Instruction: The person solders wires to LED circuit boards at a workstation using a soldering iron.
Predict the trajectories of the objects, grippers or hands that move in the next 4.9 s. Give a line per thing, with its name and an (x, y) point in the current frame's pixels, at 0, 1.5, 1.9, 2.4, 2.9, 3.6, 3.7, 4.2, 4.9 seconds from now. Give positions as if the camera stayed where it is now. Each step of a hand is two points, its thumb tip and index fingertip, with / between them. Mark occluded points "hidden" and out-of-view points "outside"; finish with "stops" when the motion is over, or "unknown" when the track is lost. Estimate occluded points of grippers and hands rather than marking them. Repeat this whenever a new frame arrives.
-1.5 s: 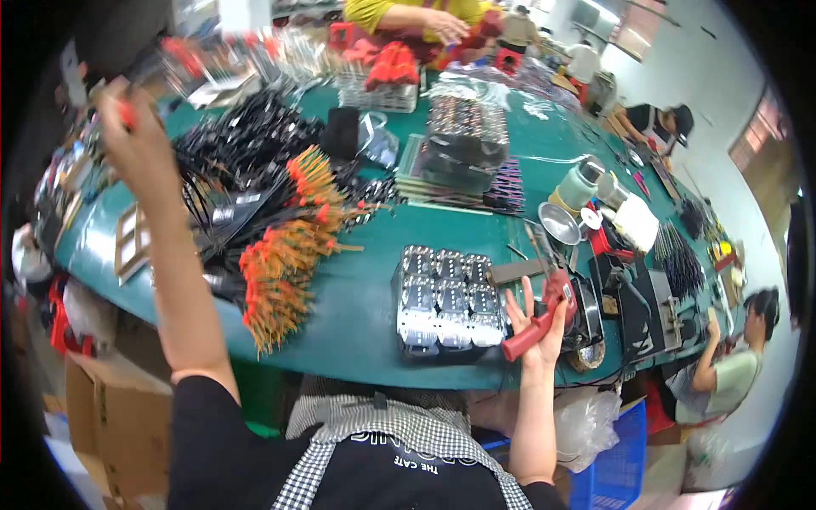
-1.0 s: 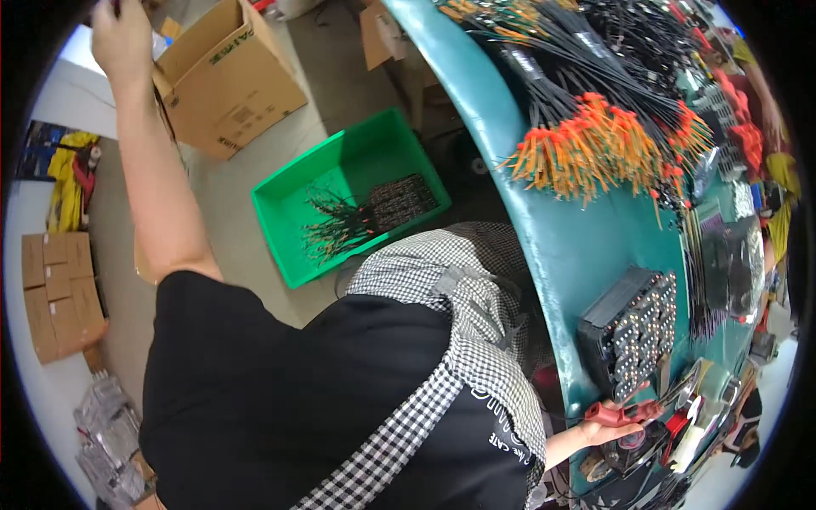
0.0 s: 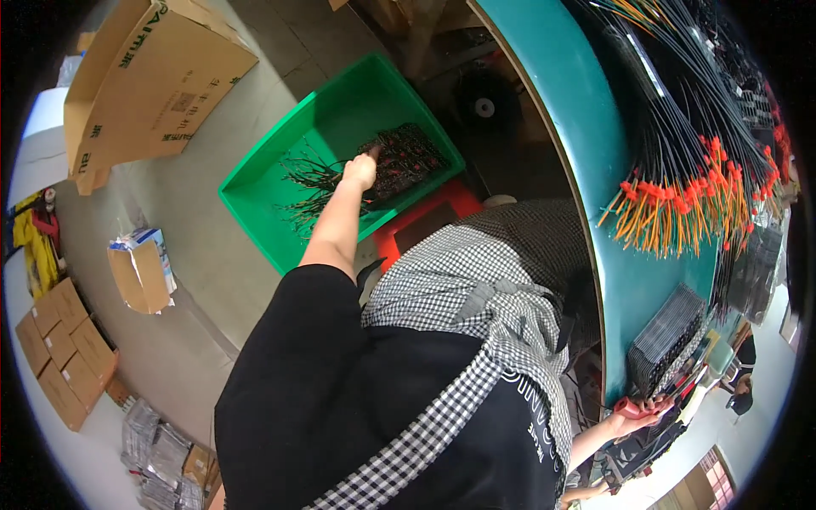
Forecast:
red soldering gun: (645, 407) (630, 401) (635, 400) (644, 421) (651, 415) (625, 408) (620, 408) (635, 413) (623, 410)
black cable with red grommet: hidden (680, 234) (647, 207) (647, 193) (627, 188) (626, 189) (625, 188) (627, 189) (632, 186)
left hand: (370, 167)/(375, 149) (712, 267)/(716, 270) (661, 326)/(668, 326) (677, 306)/(681, 300) (670, 296)/(670, 290) stops
right hand: (658, 420)/(672, 403) (621, 416)/(628, 387) (628, 415)/(638, 383) (635, 442)/(641, 403) (649, 431)/(631, 391) (609, 413)/(615, 384) (598, 413)/(615, 385) (633, 422)/(612, 390) (614, 419)/(613, 387)

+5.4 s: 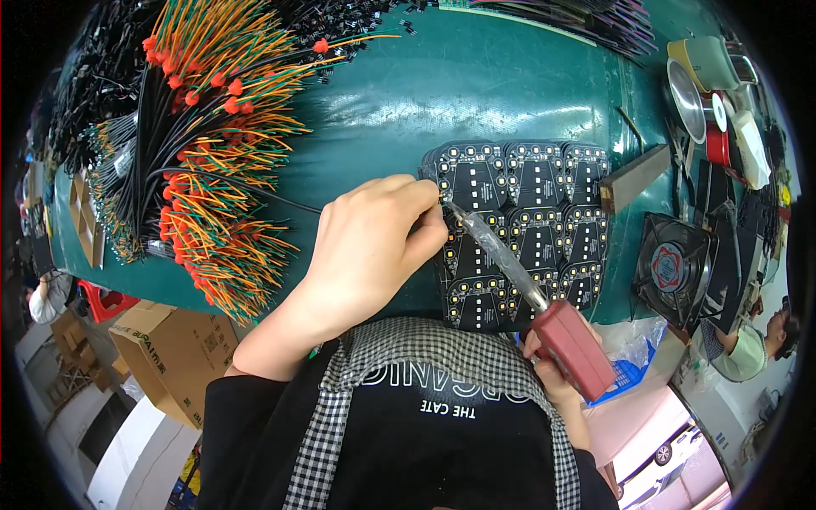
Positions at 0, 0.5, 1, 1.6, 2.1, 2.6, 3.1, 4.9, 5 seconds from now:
red soldering gun: (561, 331) (615, 326) (615, 326) (606, 342) (693, 220) (690, 191) (691, 207) (558, 358) (555, 359)
black cable with red grommet: (293, 203) (309, 201) (319, 202) stops
black cable with red grommet: hidden hidden hidden (280, 234) (301, 242) (304, 239) (305, 241) (299, 254) (300, 254)
left hand: (427, 215)/(416, 213) (438, 213)/(427, 211) (295, 116)/(285, 93) (424, 240)/(419, 224) (454, 290)/(457, 280) (450, 275)/(450, 266) (454, 277)/(453, 266) (434, 257)/(420, 250) (433, 256)/(419, 249)
right hand: (517, 367)/(546, 305) (588, 372)/(583, 300) (588, 370)/(598, 294) (574, 386)/(560, 318) (704, 256)/(673, 195) (705, 232)/(674, 172) (705, 246)/(664, 175) (512, 394)/(536, 339) (511, 393)/(537, 337)

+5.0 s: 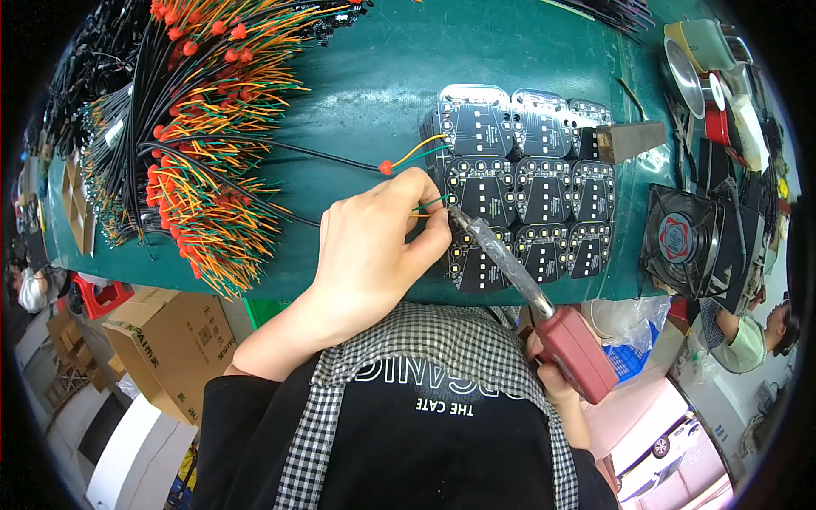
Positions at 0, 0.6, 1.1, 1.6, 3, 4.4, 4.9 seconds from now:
red soldering gun: (565, 335) (571, 332) (574, 326) (580, 307) (564, 327) (598, 317) (597, 338)
black cable with red grommet: (293, 215) (287, 216) (285, 208) (303, 217) (283, 217) (313, 230) (313, 230)
black cable with red grommet: hidden hidden hidden hidden hidden (159, 12) (323, 231)
left hand: (436, 217)/(421, 209) (432, 215)/(420, 203) (431, 204)/(423, 193) (438, 219)/(421, 208) (434, 221)/(425, 219) (163, 28)/(162, 4) (391, 228)/(387, 218)
right hand: (519, 373)/(545, 313) (526, 372)/(548, 312) (531, 364)/(541, 309) (553, 332)/(552, 293) (524, 363)/(540, 308) (575, 360)/(572, 300) (566, 381)/(567, 309)

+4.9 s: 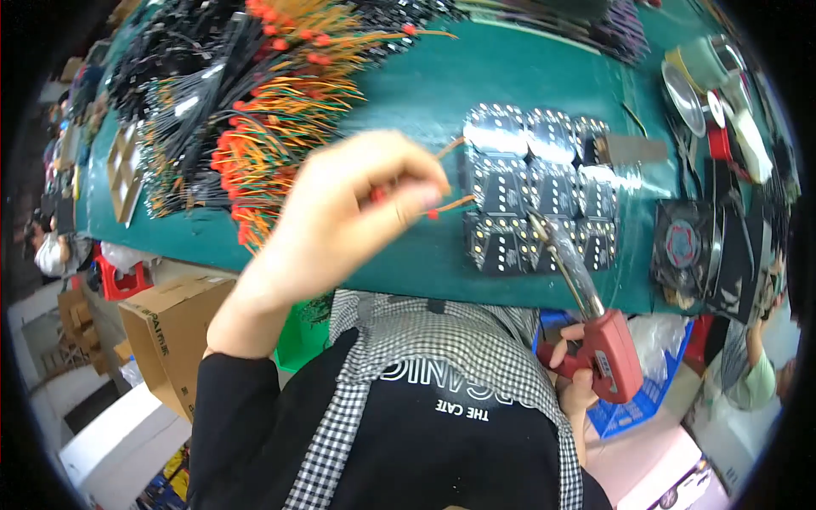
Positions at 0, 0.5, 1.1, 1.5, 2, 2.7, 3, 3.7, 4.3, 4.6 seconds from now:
red soldering gun: (608, 339) (591, 356) (576, 373) (563, 374) (582, 355) (593, 362) (578, 371) (570, 374) (592, 367) (601, 351)
black cable with red grommet: (377, 195) (333, 251) (335, 251) (336, 253) (345, 255) (332, 247) (335, 256) (337, 254) (340, 256) (378, 262)
left hand: (430, 197)/(427, 192) (458, 266)/(454, 264) (460, 270)/(455, 266) (461, 271)/(455, 265) (464, 275)/(455, 267) (462, 258)/(461, 249) (457, 269)/(455, 262) (464, 267)/(455, 261) (461, 268)/(459, 260) (383, 184)/(381, 174)
right hand: (579, 377)/(580, 317) (566, 395)/(568, 332) (538, 405)/(555, 358) (523, 408)/(554, 350) (558, 386)/(560, 336) (559, 397)/(565, 340) (543, 401)/(559, 349) (529, 409)/(555, 353) (558, 405)/(560, 356) (580, 390)/(574, 339)

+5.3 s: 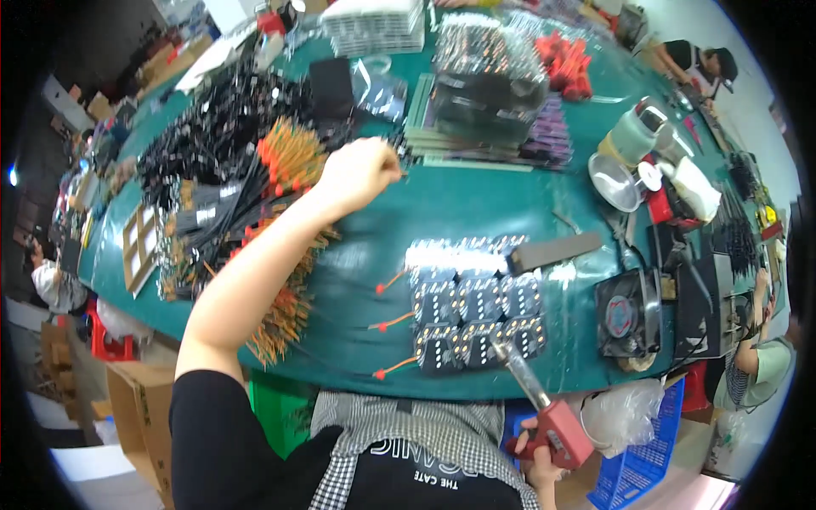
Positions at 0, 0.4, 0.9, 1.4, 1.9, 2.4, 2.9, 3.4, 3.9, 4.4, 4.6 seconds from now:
red soldering gun: (557, 422) (566, 420) (571, 431) (560, 449) (553, 455) (565, 449) (566, 444) (566, 444) (559, 449) stops
black cable with red grommet: (383, 173) (340, 275) (352, 300) (351, 312) (353, 313) stops
left hand: (394, 173)/(388, 168) (444, 285)/(438, 285) (450, 349)/(451, 343) (447, 369)/(453, 365) (450, 371)/(452, 366) (447, 367)/(452, 364) (449, 359)/(452, 350) (448, 382)/(454, 371) (448, 363)/(453, 357) stops
right hand: (537, 454)/(536, 417) (545, 449)/(547, 413) (549, 467)/(543, 423) (536, 477)/(527, 448) (516, 484)/(529, 445) (543, 470)/(531, 444) (543, 475)/(534, 437) (546, 473)/(537, 439) (531, 476)/(527, 444) (519, 484)/(534, 441) (518, 486)/(533, 443)

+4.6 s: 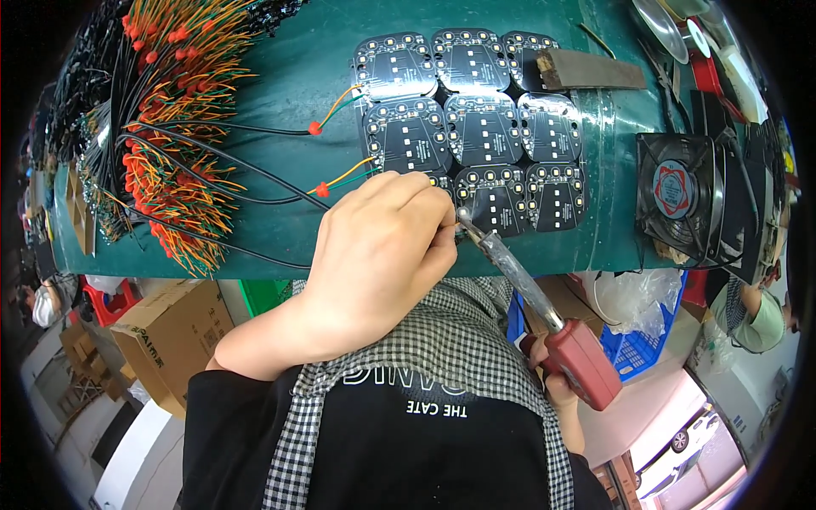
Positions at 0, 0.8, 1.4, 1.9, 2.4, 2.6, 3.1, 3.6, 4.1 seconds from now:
red soldering gun: (576, 348) (610, 314) (603, 294) (602, 298) (617, 284) (620, 277) (621, 275) (629, 295) (610, 314)
black cable with red grommet: (265, 173) (263, 177) (258, 304) stops
black cable with red grommet: hidden hidden hidden hidden hidden hidden (275, 45) (231, 132) (253, 156)
left hand: (434, 229)/(437, 224) (438, 222)/(437, 214) (286, 218)/(248, 187) (259, 227)/(240, 232) (282, 149)/(250, 84) (254, 47)/(247, 18) (290, 57)/(287, 48) (364, 92)/(381, 86) (435, 182)/(435, 171)
right hand: (532, 387)/(550, 326) (589, 363)/(581, 300) (581, 334)/(583, 278) (575, 334)/(586, 278) (589, 322)/(600, 265) (594, 312)/(606, 256) (595, 313)/(601, 257) (603, 335)/(603, 267) (582, 360)/(578, 285)

